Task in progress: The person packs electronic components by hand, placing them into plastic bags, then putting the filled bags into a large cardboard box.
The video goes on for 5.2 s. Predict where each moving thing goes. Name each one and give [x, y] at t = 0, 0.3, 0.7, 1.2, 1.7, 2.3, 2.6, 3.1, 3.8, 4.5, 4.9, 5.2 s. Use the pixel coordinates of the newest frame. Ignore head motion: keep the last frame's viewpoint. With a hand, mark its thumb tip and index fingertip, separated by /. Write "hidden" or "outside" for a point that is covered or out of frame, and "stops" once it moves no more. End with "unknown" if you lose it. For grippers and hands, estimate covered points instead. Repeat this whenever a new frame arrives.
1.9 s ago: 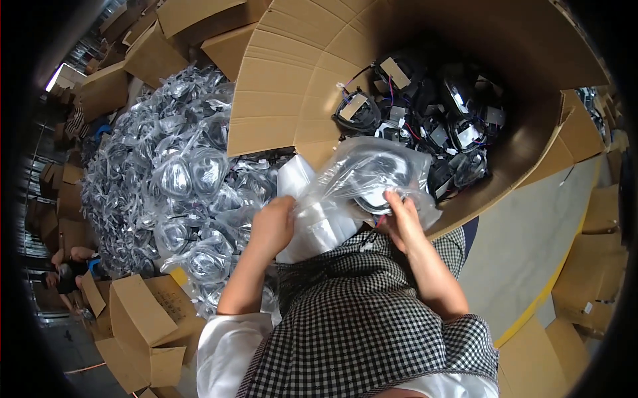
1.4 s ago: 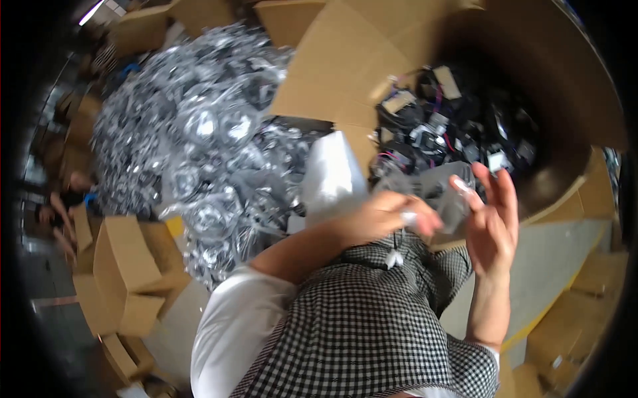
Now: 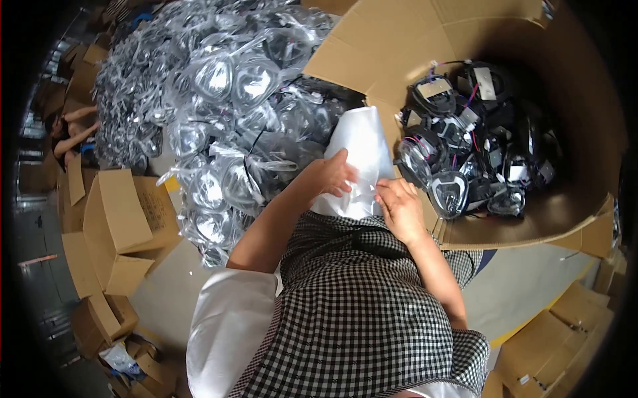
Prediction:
clear plastic bag: [359, 174] [368, 160] [421, 182] [424, 139] [447, 122] [383, 209] [387, 146] [395, 157] [400, 182] [399, 182] [441, 181] [399, 187]
black lamp with clear lens: hidden hidden hidden hidden [506, 136] [456, 177] [500, 210] [388, 181] [415, 192] [420, 192] [461, 178] [404, 183]
left hand: [345, 163]/[349, 175] [382, 179]/[379, 179] [397, 141]/[392, 152] [404, 100]/[401, 98] [427, 92]/[425, 91] [432, 160]/[445, 150] [374, 106]/[367, 93] [346, 135]/[358, 122] [318, 181]/[324, 178] [350, 179]/[358, 140] [453, 189]/[470, 203] [435, 189]/[450, 203]
right hand: [378, 199]/[381, 192] [388, 200]/[397, 189] [456, 206]/[476, 186] [511, 145]/[535, 132] [499, 148]/[523, 126] [497, 211]/[484, 160] [522, 245]/[508, 198] [424, 174]/[441, 161] [432, 217]/[450, 206] [443, 219]/[447, 205] [485, 268]/[518, 195] [458, 256]/[477, 210]

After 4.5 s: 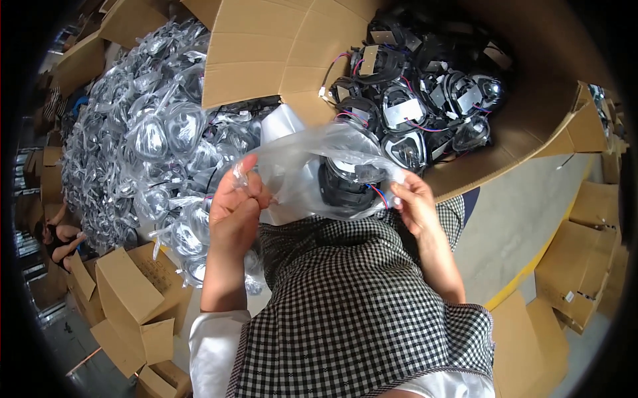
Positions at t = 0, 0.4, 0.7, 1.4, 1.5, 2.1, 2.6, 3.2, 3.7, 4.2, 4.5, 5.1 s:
clear plastic bag: [324, 174] [341, 164] [310, 185] [188, 225] [204, 221] hidden hidden hidden hidden hidden hidden hidden
black lamp with clear lens: [351, 174] [361, 151] [313, 179] [187, 228] [205, 225] hidden hidden hidden hidden hidden hidden hidden
clear plastic bag: hidden hidden hidden hidden [294, 174] [295, 170] [338, 178] [342, 107] [342, 103] [322, 208] [338, 204] [340, 134]
black lamp with clear lens: hidden hidden hidden hidden hidden [400, 110] [400, 110] [397, 114] [413, 114] [383, 158] [395, 181] [342, 250]
black lamp with clear lens: hidden hidden hidden hidden hidden [380, 64] [380, 64] [380, 64] [370, 79] [355, 129] [388, 136] [307, 225]
left hand: [255, 201]/[254, 160] [352, 168]/[381, 174] [328, 179]/[354, 185] [150, 217]/[146, 218] [192, 205]/[179, 198] [292, 164]/[299, 169] [256, 145]/[270, 163] [347, 61]/[345, 55] [365, 80]/[357, 84] [352, 118]/[356, 119] [378, 159]/[379, 144] [311, 89]/[307, 82]
right hand: [395, 187]/[396, 170] [406, 251]/[431, 143] [396, 234]/[401, 175] [301, 190]/[303, 183] [310, 187]/[310, 182] [325, 195]/[328, 177] [403, 175]/[412, 156] [399, 114]/[408, 92] [409, 130]/[435, 104] [386, 217]/[386, 193] [443, 190]/[444, 139] [399, 235]/[362, 162]

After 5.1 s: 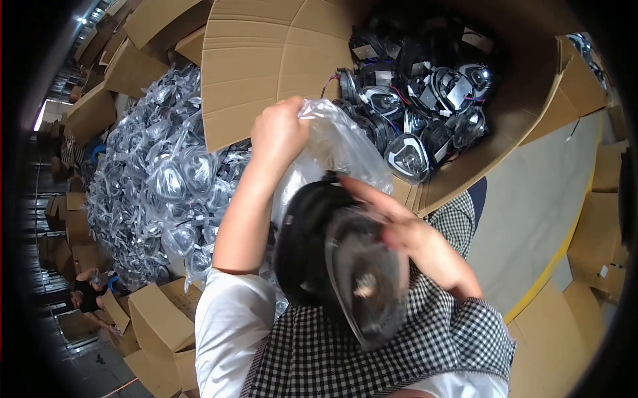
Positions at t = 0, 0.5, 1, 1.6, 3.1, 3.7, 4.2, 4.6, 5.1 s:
clear plastic bag: [334, 154] [346, 183] [362, 209] [278, 210] hidden hidden hidden hidden hidden
black lamp with clear lens: [344, 261] [353, 197] [357, 226] [291, 210] hidden hidden hidden hidden hidden
clear plastic bag: hidden hidden hidden hidden [299, 203] [302, 192] [325, 185] [369, 165] [355, 167]
left hand: [300, 118]/[296, 112] [293, 210]/[297, 221] [280, 215]/[282, 203] [302, 201]/[335, 197] [280, 206]/[291, 204] [297, 225]/[306, 224] [341, 198]/[342, 190] [350, 126]/[354, 120] [339, 120]/[336, 103]
right hand: [390, 240]/[353, 177] [387, 186]/[399, 174] [469, 199]/[466, 195] [381, 279]/[365, 237] [330, 216]/[326, 212] [320, 239]/[323, 227] [373, 201]/[367, 169] [409, 157]/[421, 138] [395, 180]/[393, 146]

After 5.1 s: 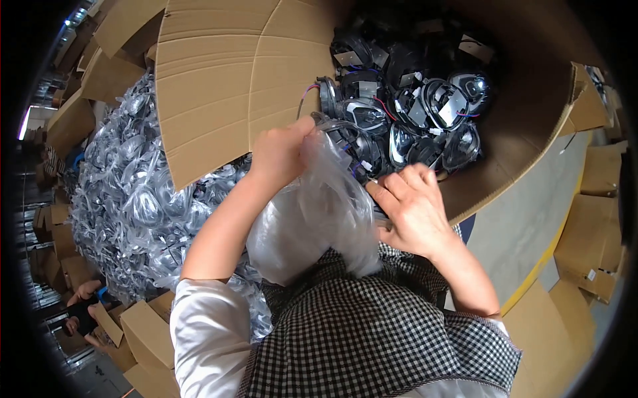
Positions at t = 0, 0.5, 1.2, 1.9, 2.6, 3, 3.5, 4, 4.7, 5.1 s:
clear plastic bag: [334, 204] [317, 193] [339, 122] [320, 256] [308, 223] [358, 182] [318, 219] [311, 235] [286, 301] [175, 283]
black lamp with clear lens: [384, 207] [396, 248] [416, 196] [375, 261] [333, 249] [369, 200] [349, 200] [313, 225] [281, 301] [182, 279]
left hand: [315, 149]/[311, 130] [308, 145]/[301, 123] [317, 126]/[306, 125] [333, 215]/[337, 189] [295, 221]/[299, 198] [327, 270]/[330, 259] [271, 271]/[280, 272] [305, 228]/[363, 233] [178, 272]/[193, 279] [161, 276]/[163, 286]
right hand: [379, 223]/[376, 189] [405, 270]/[411, 231] [418, 213]/[442, 183] [378, 279]/[373, 206] [364, 243]/[355, 191] [387, 209]/[415, 185] [379, 173]/[383, 167] [332, 290]/[339, 278] [361, 230]/[359, 215] [291, 241]/[293, 236]

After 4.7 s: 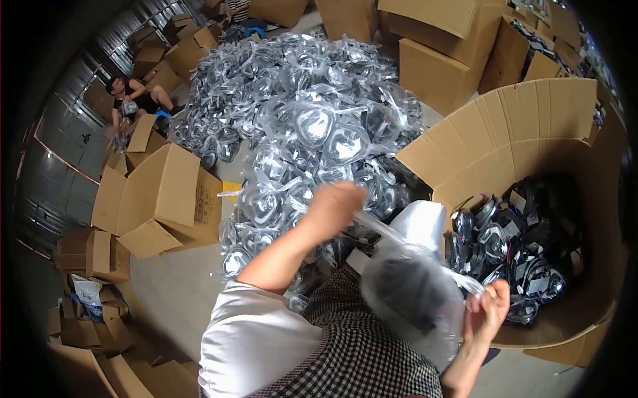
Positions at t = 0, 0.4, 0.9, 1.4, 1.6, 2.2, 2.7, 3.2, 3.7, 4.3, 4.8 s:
clear plastic bag: [414, 294] [301, 191] hidden hidden hidden hidden hidden hidden hidden hidden hidden
black lamp with clear lens: [407, 291] [303, 194] hidden hidden hidden hidden hidden hidden hidden hidden hidden
clear plastic bag: hidden [405, 247] [411, 250] [418, 268] [438, 278] [449, 308] [469, 250] [452, 285] [453, 237] [454, 275] [464, 287]
black lamp with clear lens: hidden hidden hidden hidden hidden hidden [488, 283] [442, 338] [439, 257] [455, 286] [473, 293]
left hand: [364, 196]/[356, 211] [299, 173]/[287, 180] [417, 240]/[416, 247] [392, 204]/[390, 225] [442, 246]/[432, 257] [455, 274]/[462, 260] [465, 223]/[470, 186] [434, 241]/[436, 244] [418, 236]/[431, 228] [414, 255]/[422, 253] [471, 274]/[476, 290]
right hand: [490, 292]/[492, 284] [404, 264]/[408, 263] [421, 282]/[424, 279] [463, 289]/[463, 294] [451, 299]/[481, 273] [489, 241]/[504, 229] [489, 272]/[499, 260] [458, 352]/[455, 323] [469, 262]/[466, 248] [467, 310]/[490, 298] [523, 326]/[525, 297]

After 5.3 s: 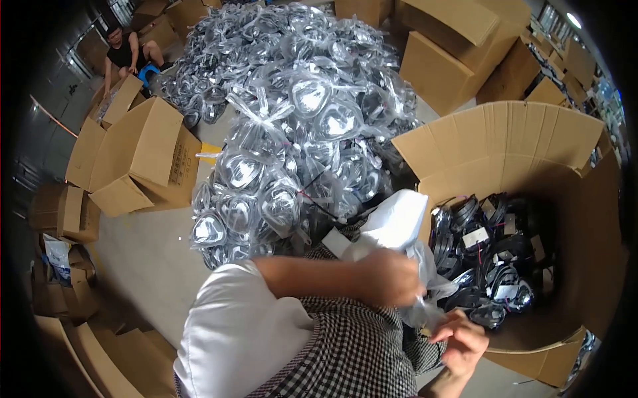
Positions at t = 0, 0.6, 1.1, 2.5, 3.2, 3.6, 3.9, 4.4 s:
clear plastic bag: [424, 289] [319, 196] hidden hidden hidden hidden hidden hidden
black lamp with clear lens: [424, 294] [317, 199] hidden hidden hidden hidden hidden hidden
clear plastic bag: hidden hidden [392, 242] [421, 291] [422, 259] [361, 235] [381, 258] [402, 274]
black lamp with clear lens: hidden hidden hidden [471, 286] [445, 301] [457, 317] [481, 287] [478, 306]
black lamp with colored wires: hidden hidden hidden [448, 259] [441, 213] [426, 207] [441, 174] [460, 235]
left hand: [415, 281]/[408, 278] [300, 180]/[294, 176] [389, 242]/[388, 253] [444, 255]/[444, 253] [426, 200]/[432, 207] [424, 223]/[431, 201] [431, 201]/[432, 175] [403, 208]/[404, 203]
right hand: [447, 356]/[455, 322] [388, 273]/[393, 269] [399, 268]/[401, 260] [471, 286]/[497, 273] [472, 309]/[467, 303] [473, 333]/[470, 315] [496, 320]/[495, 296] [482, 333]/[479, 310]

